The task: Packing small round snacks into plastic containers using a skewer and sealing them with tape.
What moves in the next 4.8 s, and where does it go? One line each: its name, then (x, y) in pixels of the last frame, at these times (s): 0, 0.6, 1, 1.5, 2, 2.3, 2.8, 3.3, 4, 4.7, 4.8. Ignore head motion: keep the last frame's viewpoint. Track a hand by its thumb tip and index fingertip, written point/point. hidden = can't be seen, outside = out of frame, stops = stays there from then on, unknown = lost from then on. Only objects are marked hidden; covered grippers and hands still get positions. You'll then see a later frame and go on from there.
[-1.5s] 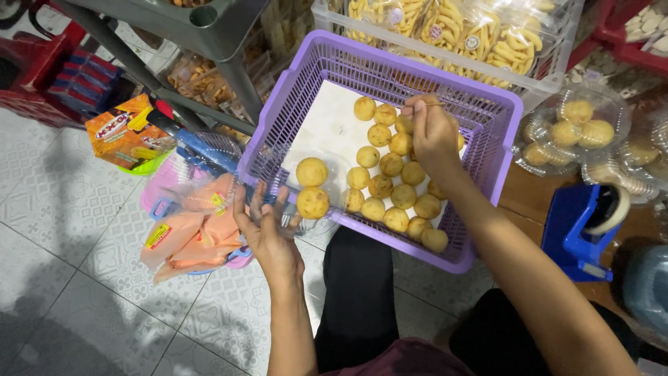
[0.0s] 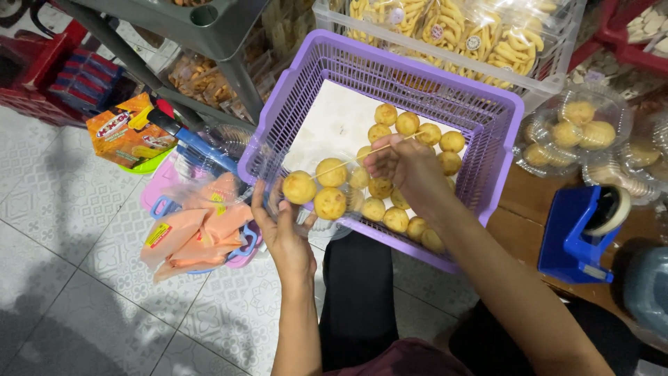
wooden skewer: (367, 155) (397, 142) (413, 138) (406, 156) (377, 169) (378, 167) (379, 163) stops
clear plastic clamshell container: (316, 194) (310, 194) (305, 196) (309, 198) (313, 199) (331, 226) (482, 300) (561, 314) (572, 302) (527, 277) (523, 271)
round yellow snack ball: (330, 204) (319, 203) (313, 204) (318, 207) (321, 212) (339, 249) (467, 331) (544, 343) (554, 318) (516, 291) (511, 282)
round yellow snack ball: (300, 187) (292, 186) (285, 188) (289, 191) (293, 192) (315, 210) (464, 274) (562, 304) (562, 283) (524, 263) (522, 257)
round yellow snack ball: (331, 172) (319, 172) (311, 175) (317, 177) (324, 180) (355, 210) (512, 309) (591, 343) (592, 312) (546, 288) (541, 283)
left hand: (281, 202)/(256, 184) (272, 205)/(245, 188) (267, 208)/(239, 191) (271, 211)/(243, 194) (269, 213)/(245, 191) (279, 228)/(262, 196) (430, 266)/(417, 223) (522, 275)/(531, 250) (532, 267)/(538, 240) (499, 245)/(494, 236) (504, 247)/(492, 233)
right hand: (393, 138)/(374, 145) (428, 127)/(405, 132) (442, 116)/(420, 131) (410, 142)/(404, 157) (377, 161)/(384, 161) (454, 143)/(436, 121) (588, 181)/(551, 158) outside/(651, 205) outside/(625, 257) (573, 300)/(565, 281) (565, 298)/(558, 283)

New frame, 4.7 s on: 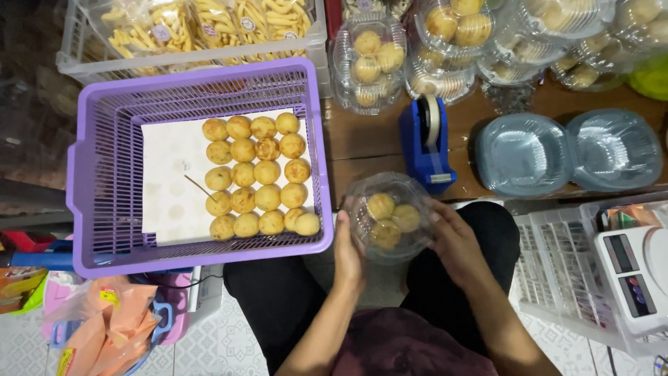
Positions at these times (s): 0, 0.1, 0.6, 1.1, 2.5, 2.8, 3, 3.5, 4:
clear plastic clamshell container: (388, 217) (384, 213) (377, 198) (377, 192) (373, 185) stops
round yellow snack ball: (385, 234) (380, 229) (369, 212) (370, 206) (366, 198) stops
round yellow snack ball: (381, 206) (378, 201) (375, 187) (377, 181) (372, 174) stops
round yellow snack ball: (406, 218) (402, 216) (394, 205) (395, 198) (390, 191) stops
left hand: (341, 208)/(348, 196) (344, 208)/(346, 194) (342, 202)/(338, 189) (346, 215)/(336, 203) (350, 208)/(355, 215) (349, 216)/(356, 219) stops
right hand: (432, 215)/(427, 199) (427, 217)/(425, 203) (409, 213)/(418, 199) (406, 208)/(410, 205) (416, 201)/(408, 208) (474, 174)/(472, 173) (459, 163)/(456, 162) (441, 164)/(440, 166) (449, 165)/(447, 171)

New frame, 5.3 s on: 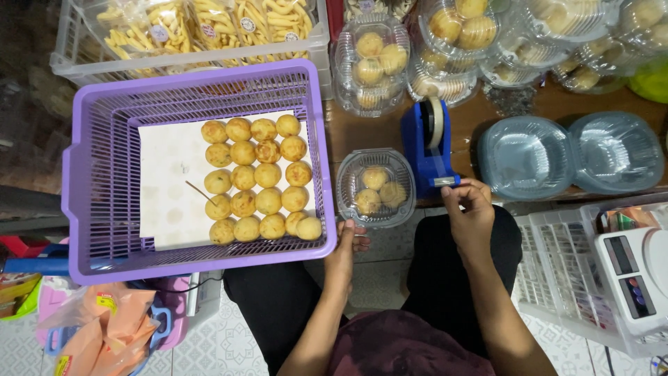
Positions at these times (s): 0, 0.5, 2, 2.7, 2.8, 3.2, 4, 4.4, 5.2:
strip of clear tape: (443, 178) (443, 178) (448, 190) (384, 228) (384, 229) (381, 228) stops
left hand: (348, 222)/(357, 225) (348, 220)/(358, 225) (349, 221)/(357, 226) (370, 224)/(374, 226) stops
right hand: (445, 189)/(452, 197) (445, 187)/(451, 195) (447, 190)/(453, 201) (392, 235)/(391, 231) (390, 234)/(390, 229) (390, 235)/(394, 228) (388, 227)/(404, 230) (384, 221)/(406, 225) (390, 233)/(396, 224)

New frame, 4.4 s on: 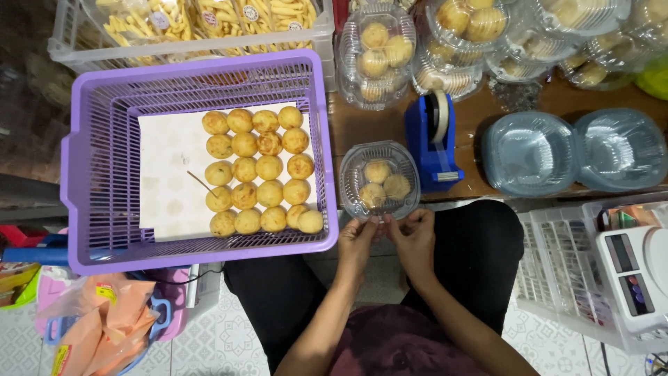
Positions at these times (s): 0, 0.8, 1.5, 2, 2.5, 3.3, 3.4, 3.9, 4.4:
clear plastic clamshell container: (380, 181) (379, 179) (381, 181) (381, 181) (380, 182) (379, 182) (378, 181) (389, 159) (385, 38)
round yellow snack ball: (372, 195) (371, 193) (372, 195) (374, 196) (373, 197) (371, 197) (371, 197) (384, 181) (376, 62)
round yellow snack ball: (377, 170) (377, 169) (378, 171) (378, 171) (378, 172) (376, 173) (375, 173) (385, 149) (381, 28)
round yellow snack ball: (397, 187) (396, 186) (397, 187) (398, 187) (397, 189) (396, 188) (395, 187) (412, 164) (408, 46)
left hand: (378, 217)/(382, 219) (373, 216)/(377, 219) (377, 218)/(381, 220) (378, 216)/(381, 220) (379, 220)/(382, 221) (372, 217)/(367, 213) (368, 217)/(362, 215) (384, 200)/(375, 198) (375, 86)/(368, 86)
right hand: (387, 216)/(409, 220) (392, 228)/(398, 219) (386, 225)/(386, 230) (390, 218)/(387, 223) (388, 217)/(387, 230) (386, 213)/(388, 226) (386, 214)/(388, 224) (401, 202)/(402, 204) (397, 82)/(395, 89)

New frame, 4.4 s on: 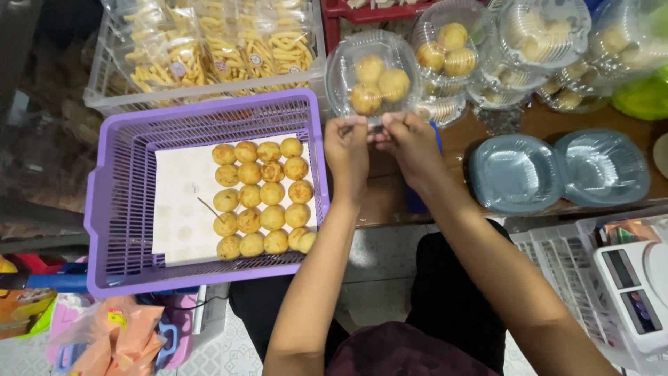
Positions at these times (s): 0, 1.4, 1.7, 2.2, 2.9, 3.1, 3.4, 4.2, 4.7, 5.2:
clear plastic clamshell container: (373, 78) (367, 60) stops
round yellow snack ball: (365, 99) (359, 79) stops
round yellow snack ball: (368, 70) (364, 52) stops
round yellow snack ball: (394, 85) (385, 66) stops
left hand: (364, 120)/(358, 120) (351, 100)/(341, 104) (398, 148)/(396, 146) (484, 218)/(485, 205) (492, 216)/(493, 198) stops
right hand: (384, 116)/(383, 121) (385, 104)/(384, 115) (457, 152)/(456, 152) (496, 205)/(507, 194) (497, 203)/(504, 193) (498, 203)/(504, 191) (501, 203)/(504, 191) (501, 202)/(504, 192) (501, 202)/(504, 191) (501, 196)/(505, 197)

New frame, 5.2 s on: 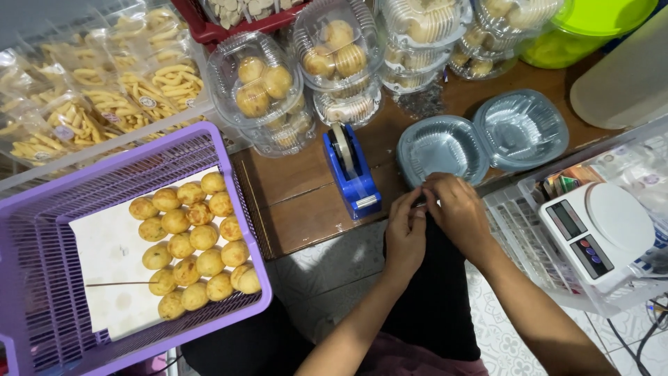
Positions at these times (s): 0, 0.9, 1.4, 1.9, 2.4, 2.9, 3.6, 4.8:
clear plastic clamshell container: (483, 141) (478, 140) (465, 146) (484, 124) (488, 127) (465, 148) (510, 116) (353, 200)
left hand: (419, 212)/(419, 188) (421, 210)/(421, 189) (438, 183)/(439, 158) (428, 189)/(427, 168) (452, 197)/(458, 172) (463, 190)/(465, 187) (462, 185)/(467, 166) (323, 260)/(320, 250)
right hand: (422, 188)/(426, 188) (448, 169)/(449, 171) (441, 182)/(457, 161) (486, 158)/(497, 145) (491, 147)/(503, 129) (455, 173)/(465, 156) (515, 153)/(503, 152) (325, 259)/(321, 252)

